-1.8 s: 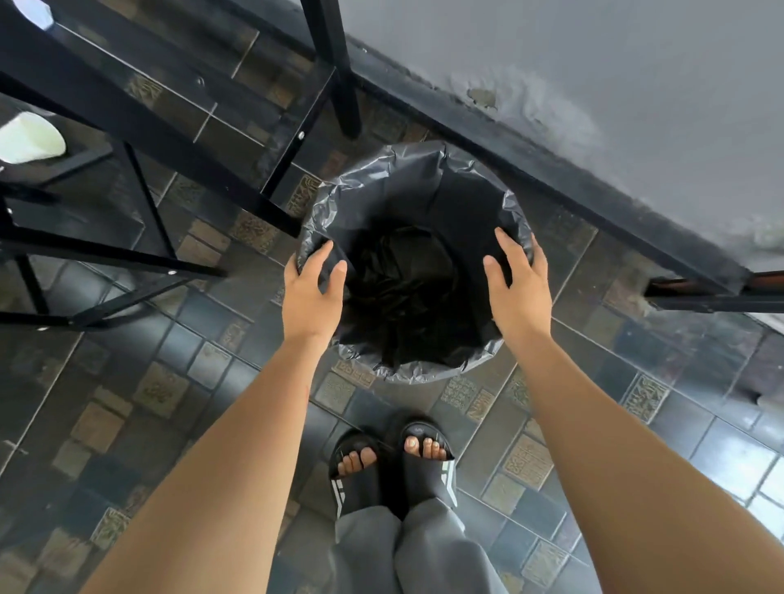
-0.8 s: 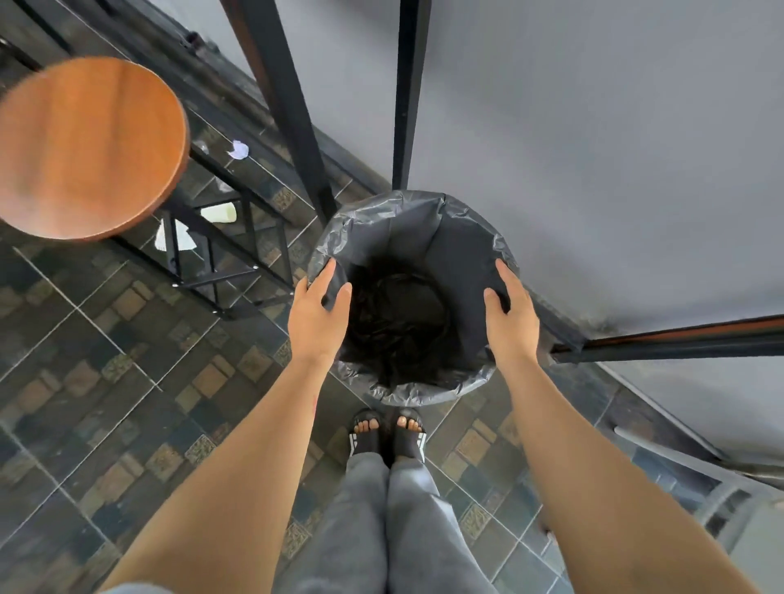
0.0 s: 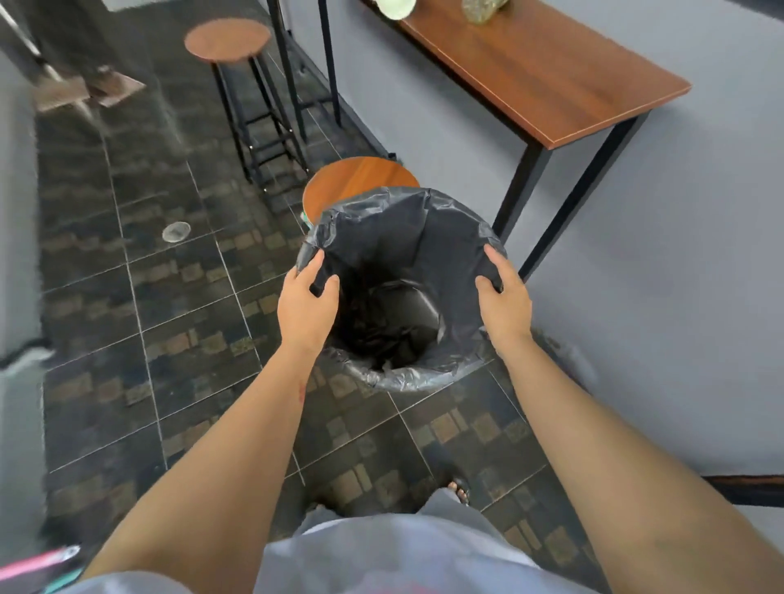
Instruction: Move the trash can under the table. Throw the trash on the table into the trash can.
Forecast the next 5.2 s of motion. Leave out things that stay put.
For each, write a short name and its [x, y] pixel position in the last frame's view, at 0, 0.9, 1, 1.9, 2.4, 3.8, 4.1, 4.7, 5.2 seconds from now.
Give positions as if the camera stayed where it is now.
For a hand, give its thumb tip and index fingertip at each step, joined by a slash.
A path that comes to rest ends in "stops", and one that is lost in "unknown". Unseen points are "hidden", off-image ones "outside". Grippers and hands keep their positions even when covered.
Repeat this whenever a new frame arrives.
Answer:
trash can with black liner: [402, 289] [204, 141] [206, 121] [283, 70] [314, 71] [345, 74] [341, 71] [318, 59] [323, 64]
white paper cup with tag: [396, 6] [396, 6] [396, 6] [396, 6] [396, 6] [459, 33] [461, 37] [388, 136] [375, 158]
left hand: [331, 274]/[319, 249] [131, 125]/[124, 103] [135, 107]/[130, 85] [251, 45]/[262, 33] [285, 46]/[299, 25] [323, 37]/[343, 21] [318, 34]/[339, 18] [294, 22]/[313, 7] [300, 27]/[320, 11]
right hand: [486, 277]/[489, 243] [270, 126]/[275, 88] [268, 112]/[275, 76] [318, 83]/[334, 56] [343, 83]/[362, 62] outside outside [319, 53]/[330, 54] [348, 3]/outside

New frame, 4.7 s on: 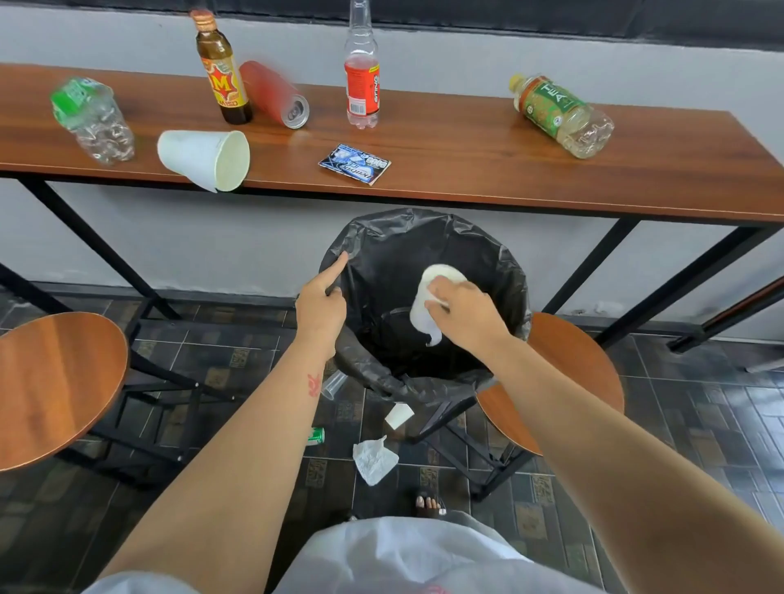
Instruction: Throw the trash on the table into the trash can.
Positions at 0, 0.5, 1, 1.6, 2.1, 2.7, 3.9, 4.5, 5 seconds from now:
trash can with black liner: [424, 306] [421, 305] [452, 285] [452, 288] [410, 304] [355, 327] [334, 291] [332, 294] [340, 281]
white paper cup with tag: [434, 298] [346, 316] stops
green-label tea bottle: [561, 115] [561, 115] [561, 115] [524, 117] [473, 153] [362, 331] [352, 357] stops
small blue packet: [355, 163] [355, 163] [355, 163] [355, 163] [355, 163] [355, 163] [320, 192] [324, 293] hidden
left hand: [334, 292]/[342, 254] [333, 290]/[348, 251] [368, 273]/[379, 239] [363, 281]/[375, 244] [316, 310]/[324, 268] [253, 328]/[262, 284] [237, 297]/[247, 255] [226, 302]/[230, 261] [239, 283]/[247, 242]
right hand: [433, 300]/[432, 289] [482, 226]/[493, 203] [549, 140]/[596, 96] [544, 142]/[563, 113] [503, 199]/[527, 162] [382, 346]/[379, 311] [355, 204]/[326, 186] [332, 288]/[315, 266] [343, 157]/[368, 117]

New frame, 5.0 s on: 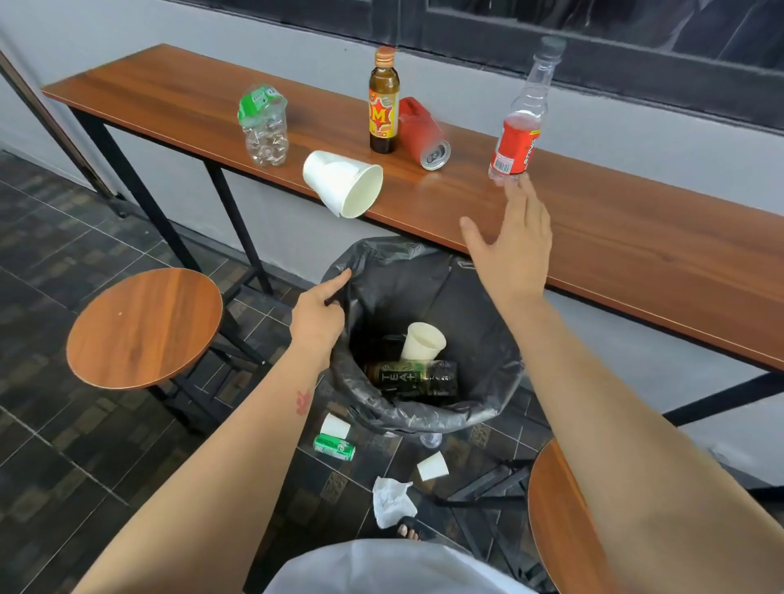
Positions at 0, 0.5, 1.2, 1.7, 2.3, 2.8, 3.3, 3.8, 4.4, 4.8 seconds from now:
trash can with black liner: [423, 334] [437, 326] [404, 332] [335, 356] [314, 351] [327, 309] [327, 302] [310, 294] [328, 293] [339, 290]
clear bottle with red label: [522, 125] [524, 121] [499, 165] [373, 311] [334, 329] stops
dented white paper cup: [343, 184] [343, 184] [343, 184] [343, 184] [343, 184] [345, 181] [344, 175] [328, 295] [289, 319] [289, 319]
left hand: [327, 305]/[348, 268] [343, 297]/[360, 264] [309, 307]/[332, 269] [244, 317]/[262, 282] [226, 308]/[244, 273] [238, 274]/[256, 240] [241, 261]/[261, 229] [227, 255]/[245, 223] [248, 252]/[269, 223] [263, 247]/[284, 221]
right hand: [470, 217]/[511, 182] [485, 164]/[541, 139] [454, 199]/[490, 182] [321, 356]/[353, 325] [306, 277]/[336, 241] [329, 207]/[369, 148] [312, 194]/[353, 152] [290, 290]/[316, 252] [388, 167]/[429, 126] [413, 156]/[438, 126]

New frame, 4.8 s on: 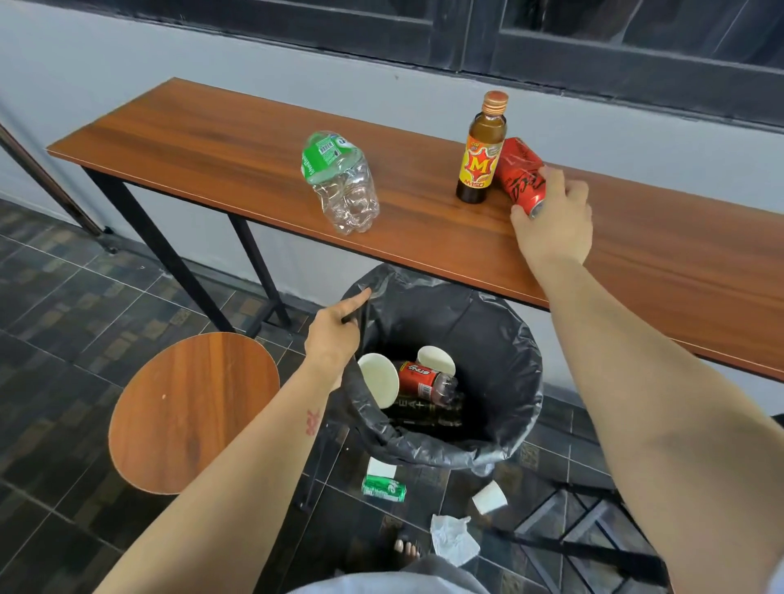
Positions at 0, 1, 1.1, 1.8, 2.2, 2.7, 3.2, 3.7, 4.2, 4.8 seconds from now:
trash can with black liner: [441, 365] [426, 403] [424, 403] [415, 368] [409, 355] [384, 356] [312, 378] [266, 382] [260, 381] [268, 371]
red soda can: [522, 175] [411, 382] [408, 392] [220, 365] stops
brown glass bottle with yellow label: [481, 151] [481, 151] [481, 151] [481, 151] [479, 153] [458, 187] [352, 245] [281, 327] [282, 389] [282, 389]
crushed clear bottle with green label: [341, 181] [341, 181] [341, 181] [341, 181] [341, 181] [341, 181] [341, 181] [341, 181] [341, 181] [317, 183]
left hand: [346, 322]/[366, 289] [326, 351]/[346, 314] [324, 350]/[344, 313] [324, 320]/[347, 289] [316, 314]/[337, 283] [282, 324]/[300, 285] [200, 351]/[216, 311] [154, 359]/[177, 324] [179, 347]/[173, 315] [180, 341]/[173, 309]
right hand: [518, 208]/[546, 172] [426, 404]/[437, 360] [426, 402]/[440, 360] [458, 193]/[521, 157] [456, 178]/[488, 155] [431, 214]/[466, 196] [337, 276]/[371, 254] [299, 355]/[309, 317] [277, 315]/[298, 287] [314, 222]/[327, 177]

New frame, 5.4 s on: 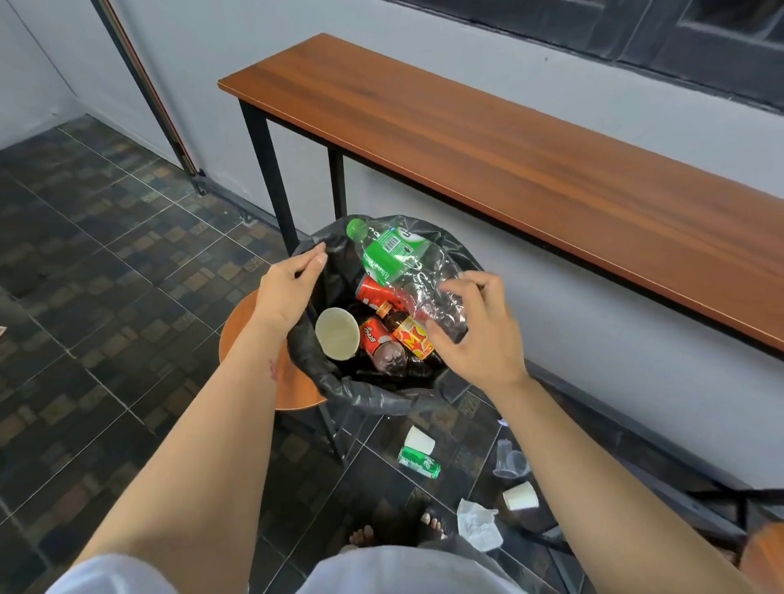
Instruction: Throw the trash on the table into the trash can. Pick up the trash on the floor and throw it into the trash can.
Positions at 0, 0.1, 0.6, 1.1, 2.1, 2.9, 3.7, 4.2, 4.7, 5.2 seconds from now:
trash can with black liner: [386, 314] [386, 314] [387, 314] [387, 314] [468, 410] [423, 578] [328, 536] [308, 532] stops
crushed clear bottle with green label: [408, 272] [413, 276] [329, 550] stops
left hand: [323, 257]/[324, 244] [324, 259]/[323, 243] [324, 266]/[325, 240] [318, 265]/[321, 254] [403, 408]/[387, 376] outside/[352, 581] [297, 566]/[282, 561] [286, 558]/[265, 555] [352, 535]/[333, 523] [439, 529]/[422, 507]
right hand: [427, 321]/[441, 287] [432, 326]/[447, 294] [430, 312]/[444, 281] [463, 305]/[479, 277] [565, 412]/[575, 373] [483, 563]/[479, 537] [363, 516]/[359, 501] [347, 510]/[344, 486] [399, 511]/[397, 488] [432, 490]/[435, 467]

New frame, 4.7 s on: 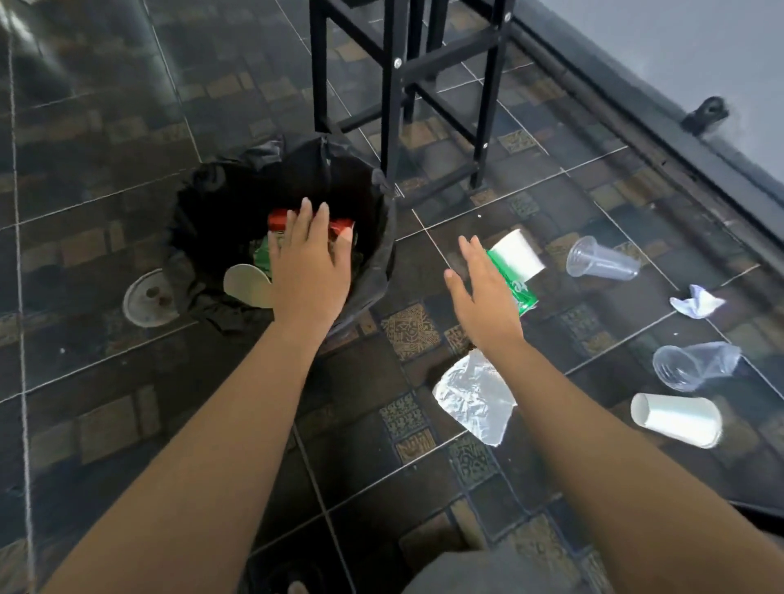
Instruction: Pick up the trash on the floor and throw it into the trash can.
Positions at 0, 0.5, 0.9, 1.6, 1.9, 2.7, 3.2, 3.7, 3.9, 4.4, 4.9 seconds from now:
crumpled white tissue: [475, 396] [475, 396] [469, 392] [455, 219] [325, 163] [247, 264] stops
green soda can: [511, 284] [511, 284] [497, 278] [502, 206] [399, 132] [334, 213] stops
small white paper cup: [518, 255] [518, 255] [518, 255] [518, 255] [518, 255] [518, 255] [518, 255] [518, 255] [511, 265] [491, 266] [475, 205]
clear plastic cup: [601, 260] [601, 260] [601, 260] [601, 260] [601, 260] [601, 260] [601, 260] [601, 260] [680, 280] [642, 284] [578, 257]
left hand: [342, 230]/[320, 203] [497, 373]/[479, 329] [480, 398]/[490, 371] [441, 250]/[461, 211] [307, 201]/[311, 157] [326, 226]/[303, 199] [519, 296]/[512, 258] [498, 281]/[533, 244] [493, 281]/[520, 243] [496, 284]/[476, 253] [495, 222]/[455, 190]
right hand: [447, 270]/[462, 237] [510, 313]/[533, 284] [507, 308]/[519, 281] [507, 252]/[531, 218] [418, 192]/[441, 148] [398, 238]/[398, 206] [576, 307]/[601, 287] [587, 307]/[610, 288] [589, 301]/[605, 301] [566, 312]/[598, 302] [520, 251]/[555, 229]

